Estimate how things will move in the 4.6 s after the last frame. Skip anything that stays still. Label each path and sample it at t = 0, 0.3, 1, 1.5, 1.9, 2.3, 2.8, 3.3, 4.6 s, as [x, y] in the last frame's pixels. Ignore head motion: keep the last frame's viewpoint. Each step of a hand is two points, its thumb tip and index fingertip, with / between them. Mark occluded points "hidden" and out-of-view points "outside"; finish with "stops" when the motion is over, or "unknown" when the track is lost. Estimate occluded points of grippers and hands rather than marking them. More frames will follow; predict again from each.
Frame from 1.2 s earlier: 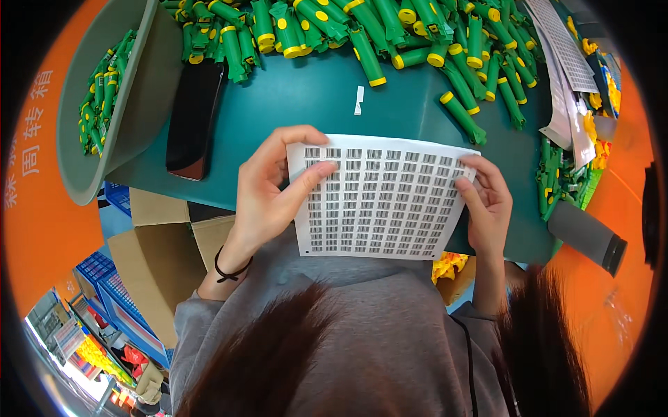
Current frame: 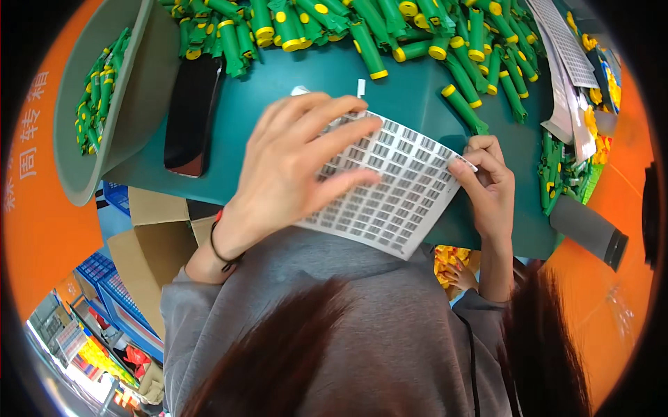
white barcode label sheet: [374, 182] [372, 198] [360, 195] [355, 194] [354, 194] [354, 194] [354, 194] [355, 195] [368, 196]
left hand: [362, 171]/[369, 125] [373, 161]/[378, 135] [364, 155]/[374, 131] [353, 155]/[369, 129] [351, 163]/[376, 139] [356, 154]/[360, 133] [349, 151]/[354, 133] [349, 146]/[354, 130] [397, 140]/[413, 127]
right hand: [450, 167]/[455, 170] [442, 160]/[438, 154] [404, 163]/[404, 134] [403, 161]/[395, 136] [407, 158]/[398, 134] [411, 155]/[408, 130] [427, 160]/[428, 135] [425, 185]/[425, 147] [446, 155]/[416, 137]

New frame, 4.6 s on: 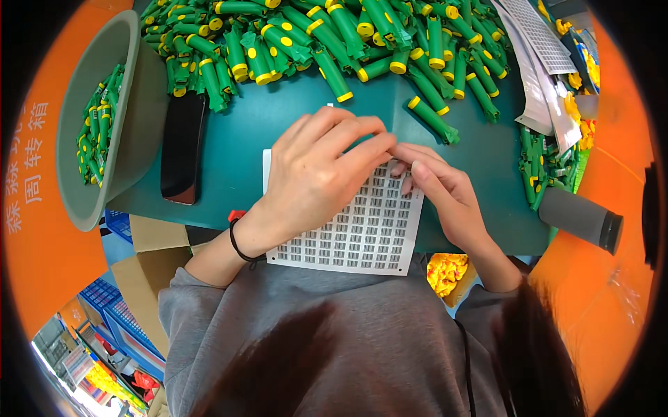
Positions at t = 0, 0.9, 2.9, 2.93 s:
green tube with yellow cap: [432, 119] [432, 119] [381, 150] [380, 150]
small barcode sticker: hidden [385, 160] [406, 153] [406, 153]
right hand: [417, 165]/[389, 152] [399, 175]/[391, 133] [407, 172]/[411, 131] [407, 172]/[410, 131]

